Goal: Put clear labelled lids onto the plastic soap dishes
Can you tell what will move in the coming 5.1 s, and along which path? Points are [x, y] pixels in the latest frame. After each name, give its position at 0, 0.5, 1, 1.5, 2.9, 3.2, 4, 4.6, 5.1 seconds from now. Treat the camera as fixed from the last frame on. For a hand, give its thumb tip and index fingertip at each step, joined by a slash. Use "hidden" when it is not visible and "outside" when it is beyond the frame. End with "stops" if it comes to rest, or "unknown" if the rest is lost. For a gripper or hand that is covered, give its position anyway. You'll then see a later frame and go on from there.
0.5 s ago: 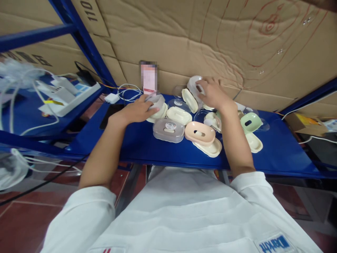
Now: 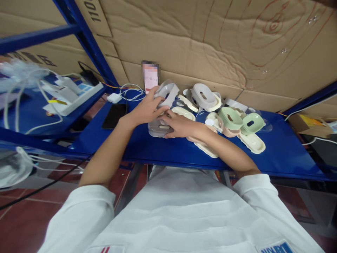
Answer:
pink slotted soap dish insert: [196, 138] [196, 138] [219, 147] [213, 139] [194, 146] [194, 148] [192, 149] stops
cream soap dish base: [207, 150] [207, 150] [210, 149] [213, 148] hidden hidden [193, 160] hidden hidden
clear labelled lid: [209, 122] [209, 122] [209, 122] [209, 122] [206, 122] [209, 132] [194, 146] stops
clear labelled lid: [160, 126] [196, 112] [214, 112] [233, 112] stops
grey slotted soap dish insert: [159, 129] [194, 115] [223, 100] stops
grey slotted soap dish insert: [166, 93] [181, 94] [170, 101] stops
left hand: [169, 108]/[167, 101] [181, 107]/[182, 98] [203, 172]/[216, 165] [195, 141]/[207, 141] [186, 160]/[192, 156] [186, 159]/[192, 153] [185, 159]/[191, 147] [186, 160]/[189, 148] [186, 159]/[191, 150]
right hand: [166, 138]/[156, 121] [196, 126]/[196, 109] [225, 100]/[229, 93] [218, 149]/[213, 136] [213, 137]/[208, 132] [225, 131]/[220, 129] [206, 161]/[199, 148] [201, 161]/[192, 151] [198, 164]/[194, 153]

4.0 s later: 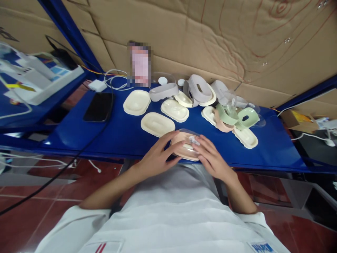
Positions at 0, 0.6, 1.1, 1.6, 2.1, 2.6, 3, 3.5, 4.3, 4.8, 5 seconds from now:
pink slotted soap dish insert: [186, 145] [184, 145] [186, 146] [188, 146] [188, 146] [274, 142] stops
clear labelled lid: [189, 143] [186, 142] [188, 144] [190, 144] [190, 144] [275, 141] [277, 139] stops
pink slotted soap dish insert: [222, 124] [222, 124] [222, 124] [222, 124] [222, 124] [222, 124] [220, 123] [213, 124] [181, 140] [180, 140] [184, 144]
cream soap dish base: [157, 124] [157, 124] [157, 124] [157, 124] [157, 124] [167, 129] [176, 132] [182, 143] [180, 149] [184, 154] [185, 156]
clear labelled lid: [231, 107] [231, 107] [231, 107] [231, 107] [231, 107] [231, 107] [231, 107] [231, 107] [231, 107] [231, 107] [224, 115]
left hand: [179, 155]/[185, 143] [180, 155]/[183, 144] [180, 155]/[185, 146] [179, 155]/[188, 145] [178, 153]/[185, 142] [171, 148]/[176, 142] [168, 145]/[173, 138] [171, 149]/[176, 142] [171, 150]/[176, 143] [174, 152]/[175, 146] [173, 153]/[177, 148]
right hand: [201, 157]/[194, 144] [195, 157]/[186, 147] [192, 159]/[188, 149] [192, 160]/[196, 145] [195, 159]/[197, 142] [264, 144]/[282, 141] [223, 138]/[227, 127] [221, 134]/[221, 130] [185, 157]/[178, 147] [219, 122]/[232, 108] [218, 117]/[228, 105]

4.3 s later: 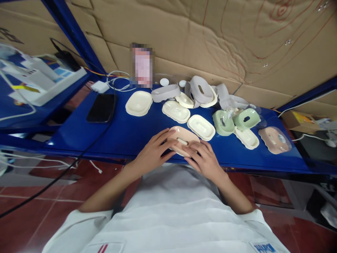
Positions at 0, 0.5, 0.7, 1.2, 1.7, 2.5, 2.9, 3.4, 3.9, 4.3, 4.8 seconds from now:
pink slotted soap dish insert: [184, 141] [183, 140] [186, 144] [185, 144] [184, 143] [186, 144] [185, 143] [291, 111] [269, 117] [274, 118] [274, 118]
cream soap dish base: [182, 150] [185, 154] [187, 156] hidden hidden hidden hidden hidden hidden hidden hidden
clear labelled lid: [227, 116] [227, 116] [225, 116] [186, 141] [185, 140] [187, 142] [187, 141] [294, 110] [272, 115] [277, 117] [277, 117]
green slotted soap dish insert: [223, 123] [223, 123] [223, 123] [223, 123] [223, 123] [223, 123] [223, 123] [223, 123] [223, 123] [227, 125] [201, 131]
cream soap dish base: [201, 127] [201, 127] [201, 127] [201, 127] [201, 127] [201, 127] [201, 127] [201, 127] [201, 127] [201, 133] [197, 139]
left hand: [173, 150]/[178, 144] [176, 153]/[177, 146] [174, 153]/[179, 148] [175, 153]/[179, 139] [175, 152]/[180, 138] [174, 151]/[180, 140] [174, 151]/[178, 136] [174, 151]/[179, 139] [179, 150]/[186, 143] [191, 137]/[196, 137] [191, 139]/[196, 134]
right hand: [187, 158]/[180, 147] [220, 122]/[233, 109] [219, 117]/[229, 106] [195, 158]/[188, 146] [190, 157]/[187, 139] [189, 158]/[188, 140] [188, 157]/[187, 140] [281, 116]/[300, 110] [272, 115]/[270, 112] [217, 137]/[218, 128] [204, 146]/[196, 137]

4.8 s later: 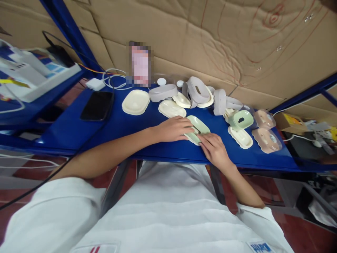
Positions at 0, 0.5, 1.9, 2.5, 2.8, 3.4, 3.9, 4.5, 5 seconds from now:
grey slotted soap dish insert: [220, 102] [220, 100] hidden [224, 123] [224, 123] [224, 123] [224, 123] [224, 123] [194, 121]
green slotted soap dish insert: [197, 129] [199, 130] [197, 133] [199, 135] [199, 133] [209, 128] [297, 144] [285, 146] [285, 146]
cream soap dish base: [194, 138] [198, 140] [199, 143] hidden hidden hidden hidden hidden hidden
clear labelled lid: [162, 82] [162, 82] [162, 80] [196, 132] [198, 131] [209, 126] [299, 143] [287, 145] [287, 145]
cream soap dish base: [172, 110] [172, 110] [172, 110] [172, 110] [172, 110] [172, 110] [172, 110] [177, 113] [188, 131]
left hand: [188, 138]/[193, 134] [188, 136]/[194, 135] [190, 141]/[189, 138] [190, 142]/[196, 129] [189, 142]/[190, 132] [192, 137]/[199, 127] [190, 133]/[196, 129] [187, 131]/[187, 129] [183, 136]/[192, 117]
right hand: [200, 146]/[193, 137] [217, 108]/[221, 105] [171, 75]/[172, 75] [197, 144]/[198, 131] [199, 144]/[193, 135] [207, 140]/[211, 123] [282, 140]/[305, 146] [244, 133]/[245, 127] [202, 132]/[196, 127]

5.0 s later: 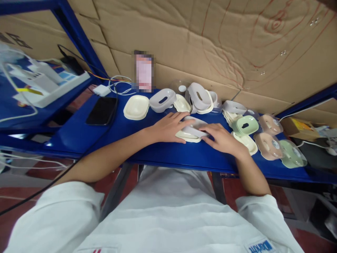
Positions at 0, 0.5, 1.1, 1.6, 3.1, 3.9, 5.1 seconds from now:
grey slotted soap dish insert: [194, 127] [188, 128] [196, 134] [196, 135] [191, 130] [190, 130] [211, 133]
clear labelled lid: hidden hidden [178, 119] [195, 130] [191, 126] [190, 126] [213, 130]
left hand: [184, 141]/[194, 121] [184, 130]/[187, 120] [174, 126]/[184, 119] [191, 138]/[198, 127] [183, 136]/[188, 127] [184, 135]/[185, 127] [187, 129]/[187, 122]
right hand: [204, 137]/[197, 131] [192, 139]/[187, 133] [195, 145]/[196, 139] [192, 144]/[193, 128] [195, 142]/[193, 119] [193, 140]/[189, 122] [217, 145]/[216, 124]

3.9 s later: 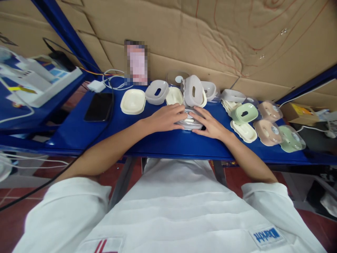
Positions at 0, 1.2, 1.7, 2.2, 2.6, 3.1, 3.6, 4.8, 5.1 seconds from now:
grey slotted soap dish insert: [189, 121] [210, 122] [301, 154] [283, 155] [283, 158] [216, 131] [214, 111] [217, 113] [217, 113]
clear labelled lid: [190, 117] [212, 119] [303, 152] [285, 154] [286, 157] [217, 128] [214, 108] [218, 110] [218, 110]
cream soap dish base: [133, 101] [133, 101] [133, 101] [133, 101] [133, 101] [133, 101] [141, 114] [134, 115] [129, 115]
cream soap dish base: [174, 96] [174, 96] [174, 96] [174, 96] [174, 96] [174, 96] [174, 96] [181, 123] [178, 127]
left hand: [184, 127]/[184, 119] [186, 120]/[186, 113] [187, 130]/[186, 128] [187, 130]/[186, 129] [186, 130]/[186, 129] [176, 114]/[174, 110] [149, 131]/[146, 126] [139, 124]/[135, 117] [159, 105]/[158, 95]
right hand: [193, 131]/[188, 113] [217, 134]/[215, 113] [284, 155]/[315, 153] [271, 157]/[296, 154] [271, 159]/[297, 157] [213, 141]/[220, 125] [205, 122]/[203, 114] [188, 135]/[186, 132] [187, 137]/[182, 134]

